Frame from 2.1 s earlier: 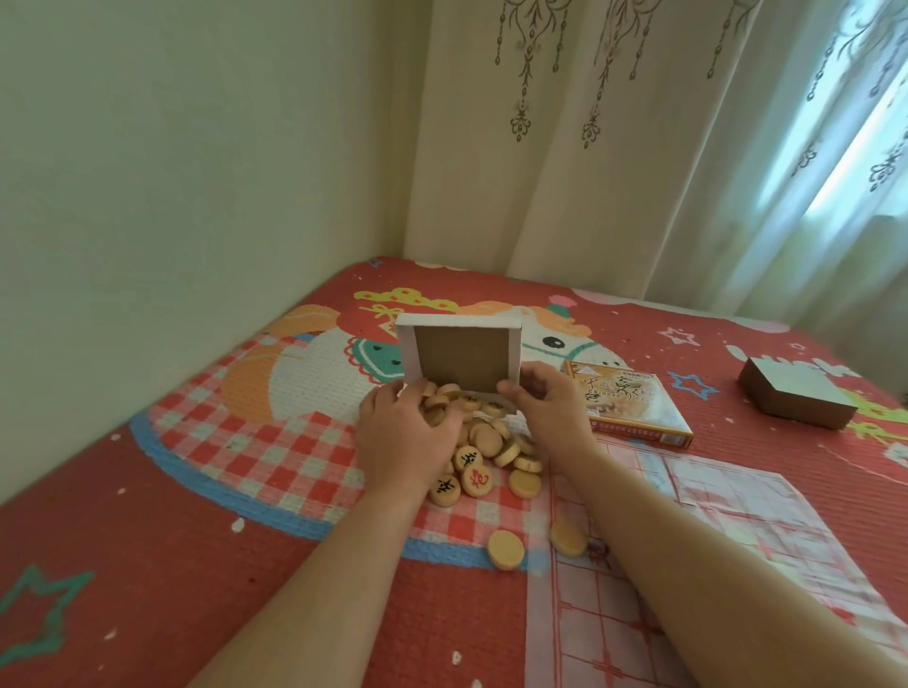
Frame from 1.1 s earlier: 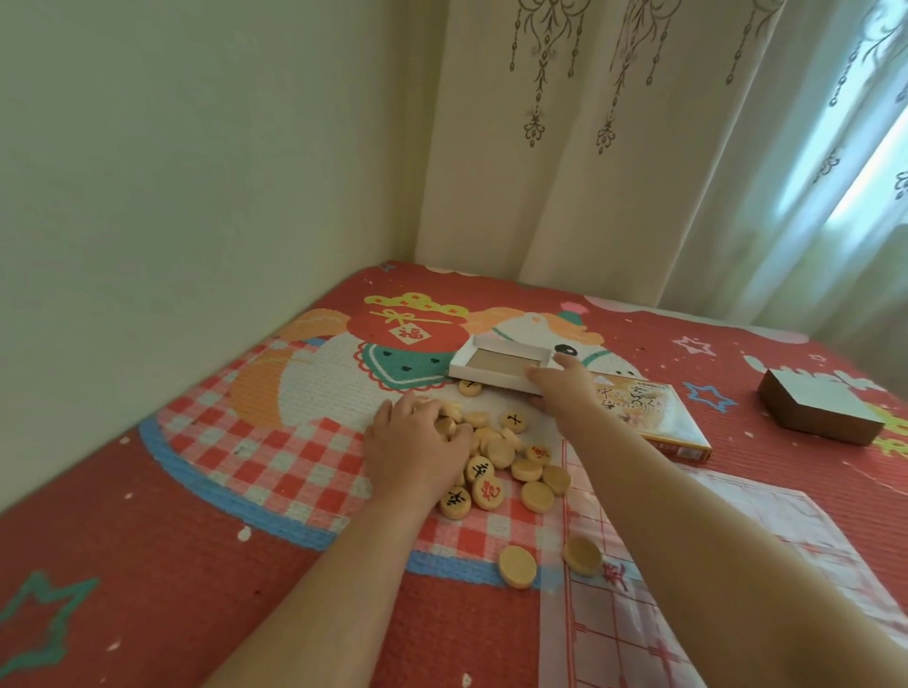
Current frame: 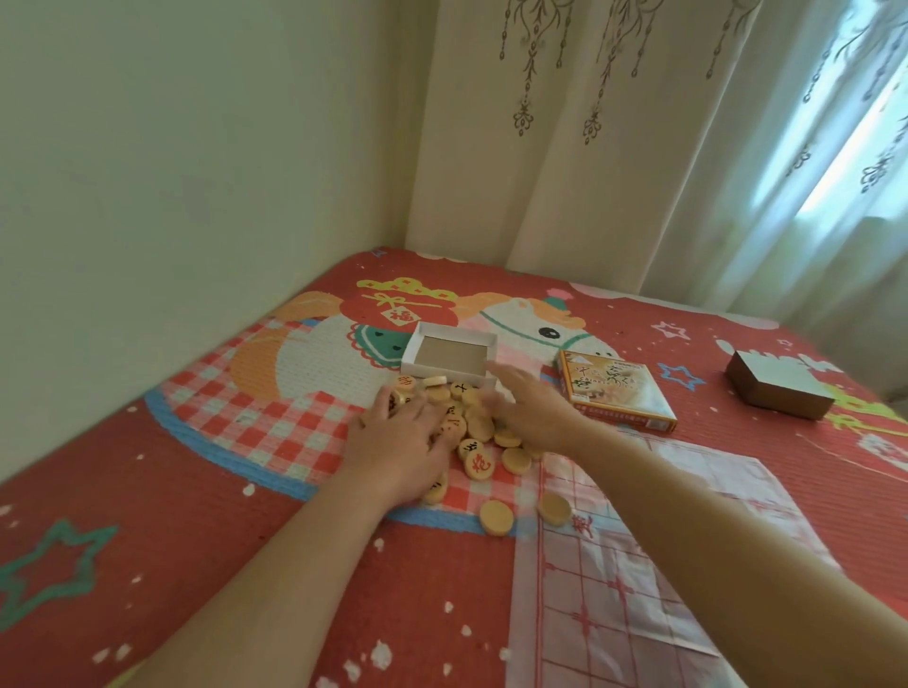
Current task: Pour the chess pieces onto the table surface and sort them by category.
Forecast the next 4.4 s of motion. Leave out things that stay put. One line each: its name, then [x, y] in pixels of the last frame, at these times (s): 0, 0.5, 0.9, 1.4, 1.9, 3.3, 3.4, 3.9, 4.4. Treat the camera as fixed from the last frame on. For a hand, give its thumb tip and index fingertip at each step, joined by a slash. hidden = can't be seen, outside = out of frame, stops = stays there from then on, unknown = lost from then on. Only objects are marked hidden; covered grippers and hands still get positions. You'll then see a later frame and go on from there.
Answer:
pile of wooden chess pieces: [458, 430] [424, 440] [438, 451] [432, 454] [417, 460] stops
black horse chess piece: [495, 516] [495, 516] [495, 516] [495, 516] [494, 536] [457, 543] stops
round wooden chess piece: [553, 508] [553, 508] [553, 508] [542, 512] [500, 435] hidden hidden hidden hidden
left hand: [453, 424]/[448, 394] [422, 471]/[412, 421] [416, 435]/[411, 399] [380, 436]/[388, 410] [522, 554]/[526, 515] [387, 500]/[393, 484] [391, 511]/[399, 488] [393, 521]/[391, 497] [364, 473]/[374, 472]
right hand: [480, 387]/[483, 359] [423, 472]/[418, 427] [518, 459]/[504, 423] [532, 520]/[525, 514] [511, 433]/[501, 433] [479, 531]/[477, 504] [480, 528]/[475, 502] [478, 493]/[479, 491] [482, 457]/[459, 449]

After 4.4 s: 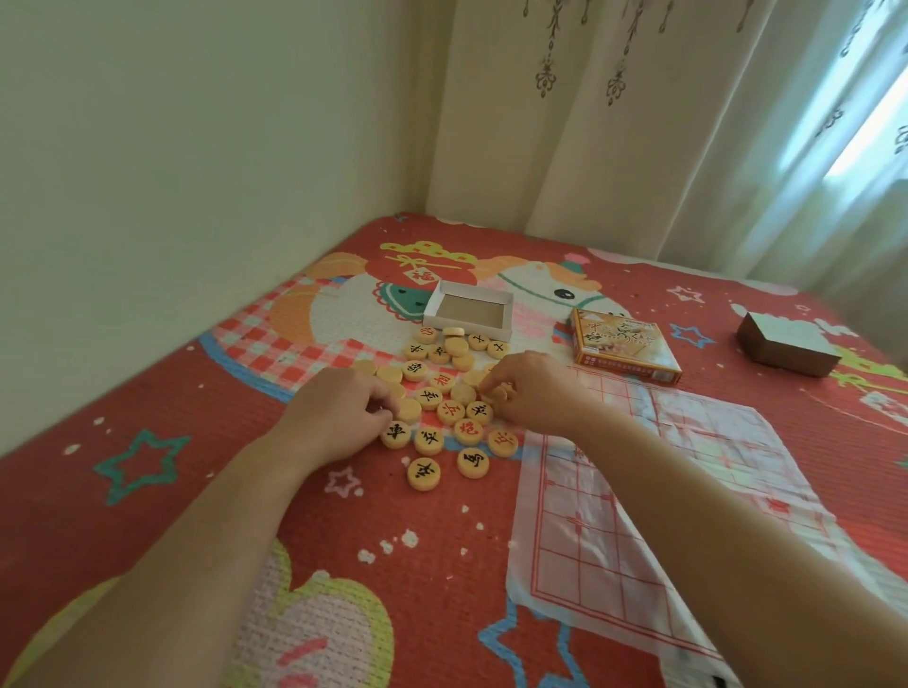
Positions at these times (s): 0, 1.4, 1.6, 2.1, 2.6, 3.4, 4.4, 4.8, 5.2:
left hand: [393, 403]/[401, 404] [361, 378]/[359, 370] [383, 407]/[382, 397] [360, 388]/[376, 367] [354, 370]/[357, 374] [384, 362]/[386, 360] [365, 341]/[364, 357] [438, 333]/[455, 314] [451, 328]/[447, 337]
right hand: [496, 396]/[476, 390] [454, 379]/[449, 377] [461, 382]/[454, 386] [469, 372]/[464, 371] [475, 369]/[463, 373] [395, 374]/[380, 366] [477, 348]/[459, 341] [451, 353]/[458, 340] [466, 344]/[468, 342]

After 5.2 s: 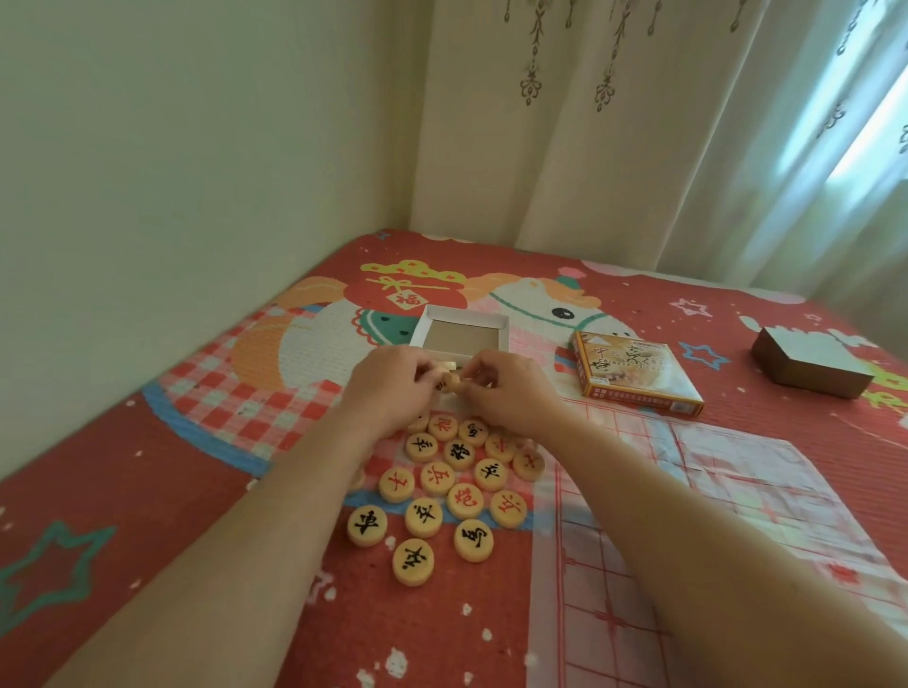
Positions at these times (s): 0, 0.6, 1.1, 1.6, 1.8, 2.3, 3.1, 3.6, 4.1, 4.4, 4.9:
handful of mostly black chess pieces: hidden hidden hidden hidden hidden hidden hidden [431, 499] [398, 528] [421, 555] [341, 479]
stack of red chess pieces: hidden hidden hidden hidden hidden hidden hidden [497, 470] [513, 497] [511, 499] [453, 438]
left hand: [440, 365]/[436, 374] [365, 373]/[370, 377] [440, 358]/[445, 352] [439, 357]/[440, 357] [428, 348]/[433, 344] [407, 360]/[407, 363] [382, 521]/[381, 506] [442, 505]/[447, 479] [420, 523]/[435, 499] [455, 563]/[459, 524] [372, 480]/[372, 468]
right hand: [459, 382]/[461, 378] [475, 372]/[460, 366] [457, 375]/[444, 376] [446, 382]/[444, 384] [472, 377]/[458, 377] [511, 385]/[498, 383] [512, 471]/[508, 456] [489, 469]/[470, 457] [505, 501]/[484, 479] [500, 526]/[477, 494] [454, 450]/[430, 440]

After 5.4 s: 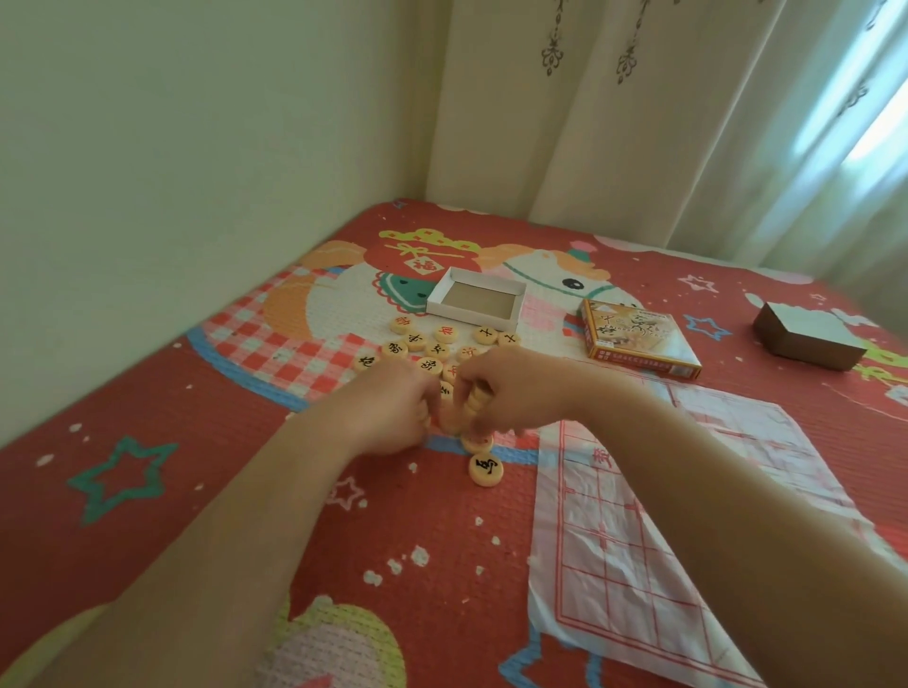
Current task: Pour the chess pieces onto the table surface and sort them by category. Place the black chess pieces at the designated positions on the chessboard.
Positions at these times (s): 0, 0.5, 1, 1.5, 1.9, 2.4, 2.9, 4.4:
handful of mostly black chess pieces: [427, 414] [334, 364] [384, 361] [437, 357] [511, 388] [542, 400] [630, 448] [658, 428]
stack of red chess pieces: [477, 403] [470, 384] [431, 387] [507, 329] [518, 381] hidden hidden hidden
red-marked chess piece: hidden hidden hidden hidden hidden [566, 389] [667, 418] [687, 388]
left hand: [421, 419]/[441, 405] [339, 374]/[357, 373] [387, 395]/[400, 384] [458, 339]/[472, 333] [520, 346]/[552, 352] [542, 360]/[576, 363] [660, 415]/[671, 410] [669, 410]/[683, 384]
right hand: [470, 430]/[458, 410] [463, 402]/[456, 389] [432, 399]/[426, 390] [475, 346]/[470, 310] [495, 409]/[472, 364] [559, 409]/[551, 356] [670, 443]/[672, 413] [690, 377]/[695, 375]

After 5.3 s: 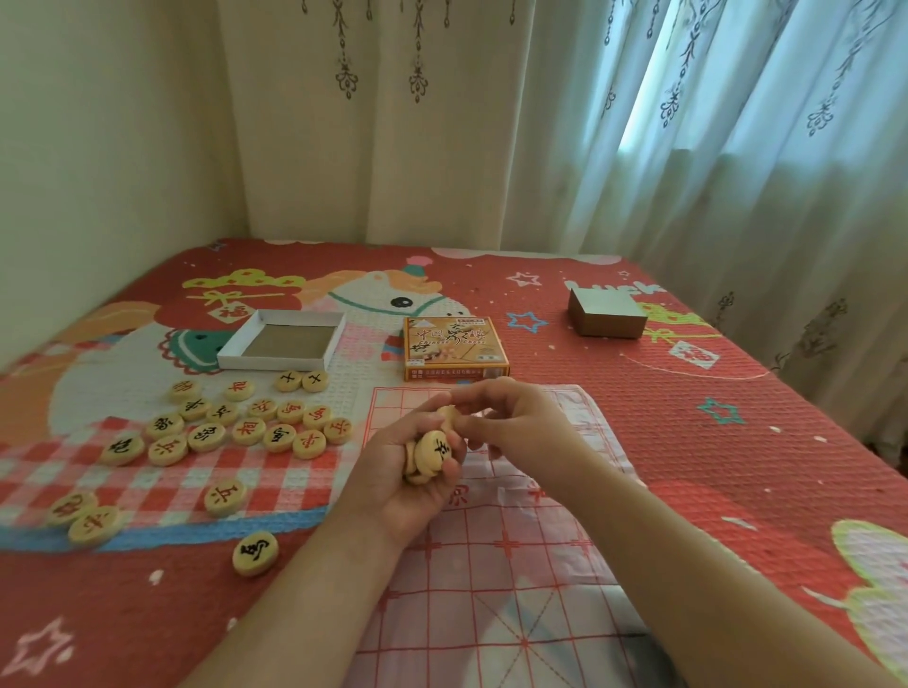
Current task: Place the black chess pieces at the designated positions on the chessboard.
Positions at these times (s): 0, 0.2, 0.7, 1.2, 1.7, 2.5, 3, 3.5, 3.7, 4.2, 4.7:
handful of mostly black chess pieces: [427, 454] [427, 450] [431, 444] [430, 439] [423, 440] [389, 453] [438, 495] [448, 497] [428, 501] [417, 486] [444, 492]
black cannon chess piece: [448, 417] [457, 412] [460, 406] [462, 408] [462, 408] [629, 481] [636, 579] stops
black soldier chess piece: hidden hidden hidden hidden hidden hidden hidden hidden [463, 480] [467, 460] [494, 446]
left hand: [452, 424]/[457, 396] [449, 410]/[457, 402] [457, 399]/[464, 404] [451, 401]/[446, 391] [443, 399]/[437, 389] [383, 401]/[417, 400] [449, 445]/[471, 441] [462, 448]/[486, 444] [452, 447]/[473, 447] [430, 434]/[458, 438] [468, 441]/[480, 456]
right hand: [451, 421]/[440, 398] [452, 415]/[449, 397] [448, 423]/[456, 393] [443, 428]/[451, 400] [452, 427]/[464, 378] [637, 491]/[616, 456] [638, 570]/[633, 549] [593, 484]/[589, 465] [443, 508]/[438, 464] [458, 437]/[453, 438] [496, 440]/[493, 426]

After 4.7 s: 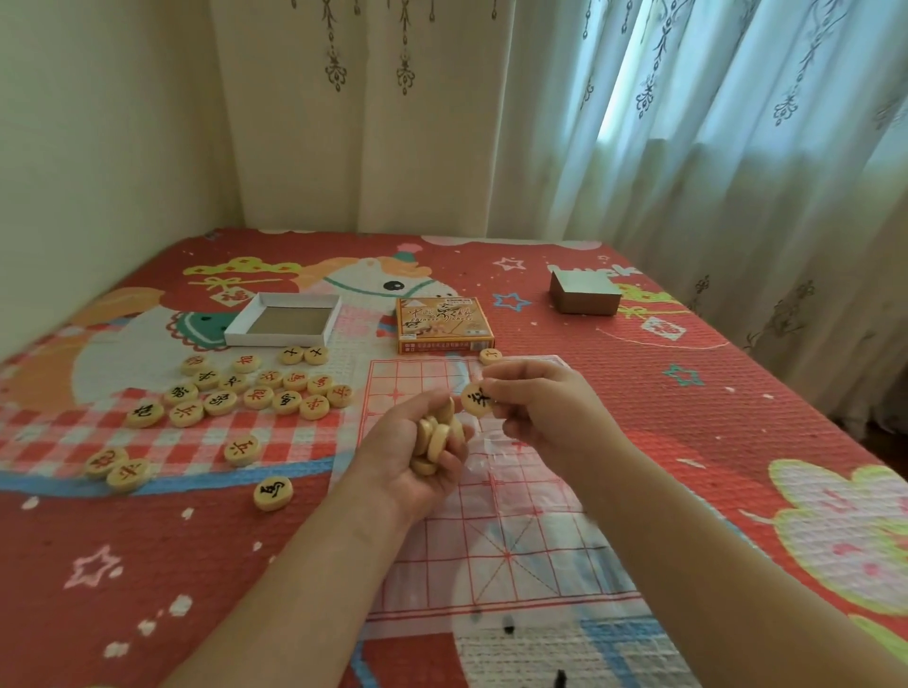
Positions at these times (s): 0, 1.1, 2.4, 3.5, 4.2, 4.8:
handful of mostly black chess pieces: [436, 438] [444, 423] [429, 415] [432, 424] [413, 452] [432, 461]
black soldier chess piece: [478, 399] [615, 472] hidden hidden [623, 491] hidden
black general chess piece: hidden hidden [459, 378] [468, 386] [518, 587] [516, 595]
left hand: [456, 395]/[466, 407] [463, 382]/[476, 397] [454, 361]/[464, 387] [457, 370]/[460, 391] [432, 416]/[444, 415] [450, 432]/[472, 420]
right hand: [480, 393]/[477, 381] [622, 466]/[625, 452] [476, 378]/[466, 372] [458, 402]/[461, 367] [513, 616]/[496, 569] [479, 446]/[473, 421]

